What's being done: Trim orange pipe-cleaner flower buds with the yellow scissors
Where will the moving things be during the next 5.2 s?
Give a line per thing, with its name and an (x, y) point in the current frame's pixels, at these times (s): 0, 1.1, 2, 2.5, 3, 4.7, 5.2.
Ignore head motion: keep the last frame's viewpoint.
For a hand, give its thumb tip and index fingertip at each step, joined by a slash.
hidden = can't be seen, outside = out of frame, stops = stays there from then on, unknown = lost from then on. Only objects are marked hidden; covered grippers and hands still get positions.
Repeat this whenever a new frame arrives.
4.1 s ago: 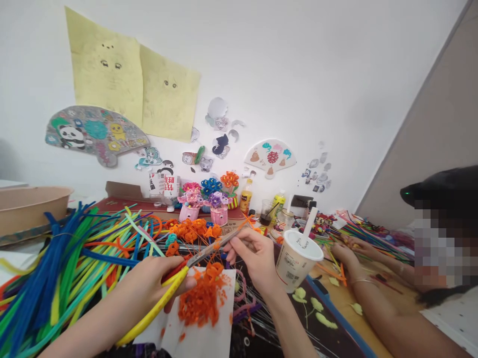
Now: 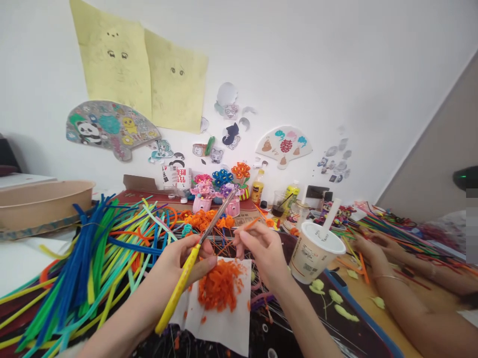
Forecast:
yellow and red handled scissors: (198, 248) hidden (197, 262) (198, 261) hidden (196, 263) (197, 261)
orange pipe-cleaner flower: (222, 271) (235, 253) (239, 254) (239, 247) (235, 245) (238, 250) (233, 244)
right hand: (240, 233)/(238, 236) (277, 219)/(280, 231) (279, 219)/(284, 228) (277, 217)/(281, 228) stops

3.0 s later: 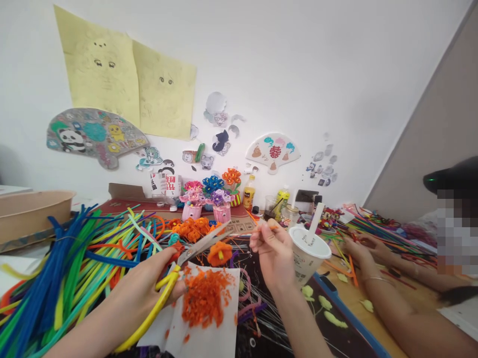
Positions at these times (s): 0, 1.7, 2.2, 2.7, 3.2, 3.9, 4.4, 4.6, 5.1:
yellow and red handled scissors: hidden (180, 276) (182, 273) (183, 270) stops
orange pipe-cleaner flower: (220, 255) (223, 260) (217, 254) (214, 253) (220, 251) (223, 233) stops

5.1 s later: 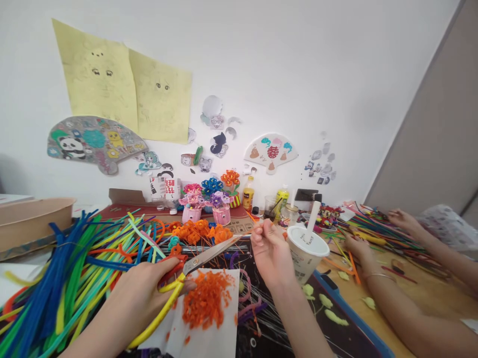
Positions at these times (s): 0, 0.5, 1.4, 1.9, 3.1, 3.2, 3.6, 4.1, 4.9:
orange pipe-cleaner flower: (222, 235) (222, 235) (216, 235) (216, 236) (216, 236) (216, 236) (211, 241) stops
left hand: (185, 280)/(168, 291) (187, 280)/(170, 297) (188, 282)/(174, 284) (191, 282)/(177, 285) (188, 284)/(173, 292) (188, 285)/(177, 291) (190, 284)/(179, 291) (189, 286)/(179, 293) (190, 288)/(178, 300)
right hand: (264, 221)/(266, 228) (264, 221)/(266, 227) (256, 223)/(260, 232) (256, 223)/(260, 233) (256, 222)/(260, 233) (255, 223)/(259, 233) (250, 226)/(256, 237) (251, 225)/(254, 236) (250, 224)/(253, 235)

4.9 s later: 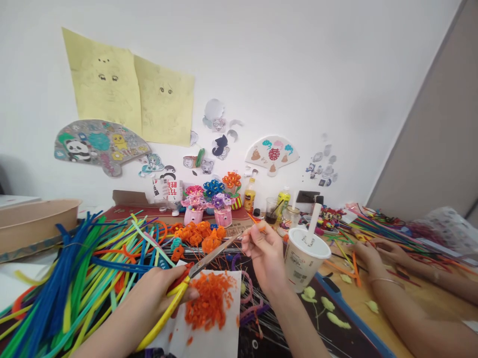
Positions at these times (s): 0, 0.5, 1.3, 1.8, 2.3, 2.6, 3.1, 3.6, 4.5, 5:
yellow and red handled scissors: (188, 275) (179, 261) (162, 265) (141, 254) (166, 262) (177, 265) stops
orange pipe-cleaner flower: (213, 241) (211, 270) (197, 286) (209, 263) (241, 226) (249, 224) (251, 226) (251, 226) (249, 223) (244, 227)
left hand: (193, 289)/(181, 300) (194, 266)/(186, 277) (199, 263)/(192, 264) (182, 249)/(174, 252) unknown
right hand: (251, 225)/(254, 236) (243, 226)/(245, 240) (189, 291)/(190, 261) (200, 268)/(198, 258) (243, 227)/(235, 231) (252, 225)/(243, 220) (255, 225)/(245, 222) (257, 225)/(246, 221) (254, 221)/(247, 228) (246, 225)/(239, 232)

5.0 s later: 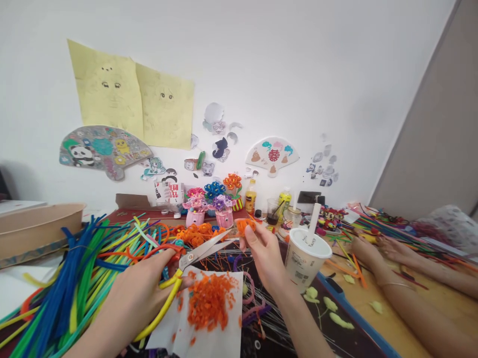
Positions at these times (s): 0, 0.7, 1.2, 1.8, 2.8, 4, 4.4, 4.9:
left hand: (181, 274)/(172, 275) (186, 278)/(174, 284) (185, 276)/(171, 290) (184, 274)/(167, 292) (183, 279)/(175, 279) (183, 281)/(172, 295) (180, 276)/(175, 273) (183, 280)/(176, 289)
right hand: (246, 226)/(240, 233) (242, 231)/(236, 237) (243, 230)/(239, 243) (243, 229)/(241, 247) (248, 227)/(243, 244) (248, 226)/(242, 242) (249, 225)/(243, 240) (246, 228)/(242, 246)

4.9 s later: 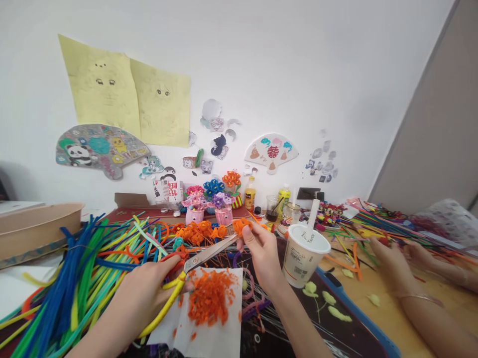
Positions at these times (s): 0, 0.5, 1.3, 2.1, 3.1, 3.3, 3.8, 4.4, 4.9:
yellow and red handled scissors: (183, 271) (183, 272) (185, 273) (185, 274) (167, 257) (163, 253) (161, 257) (160, 259) (150, 258)
orange pipe-cleaner flower: (241, 227) (241, 227) (241, 226) (239, 228) (238, 227) (236, 232) (236, 232) (237, 233) (243, 251)
right hand: (244, 225)/(241, 244) (244, 225)/(239, 243) (244, 224)/(240, 243) (241, 226)/(238, 247) (240, 224)/(235, 236) (235, 227)/(232, 241) (237, 227)/(234, 242) (245, 223)/(233, 228) (232, 235)/(222, 234)

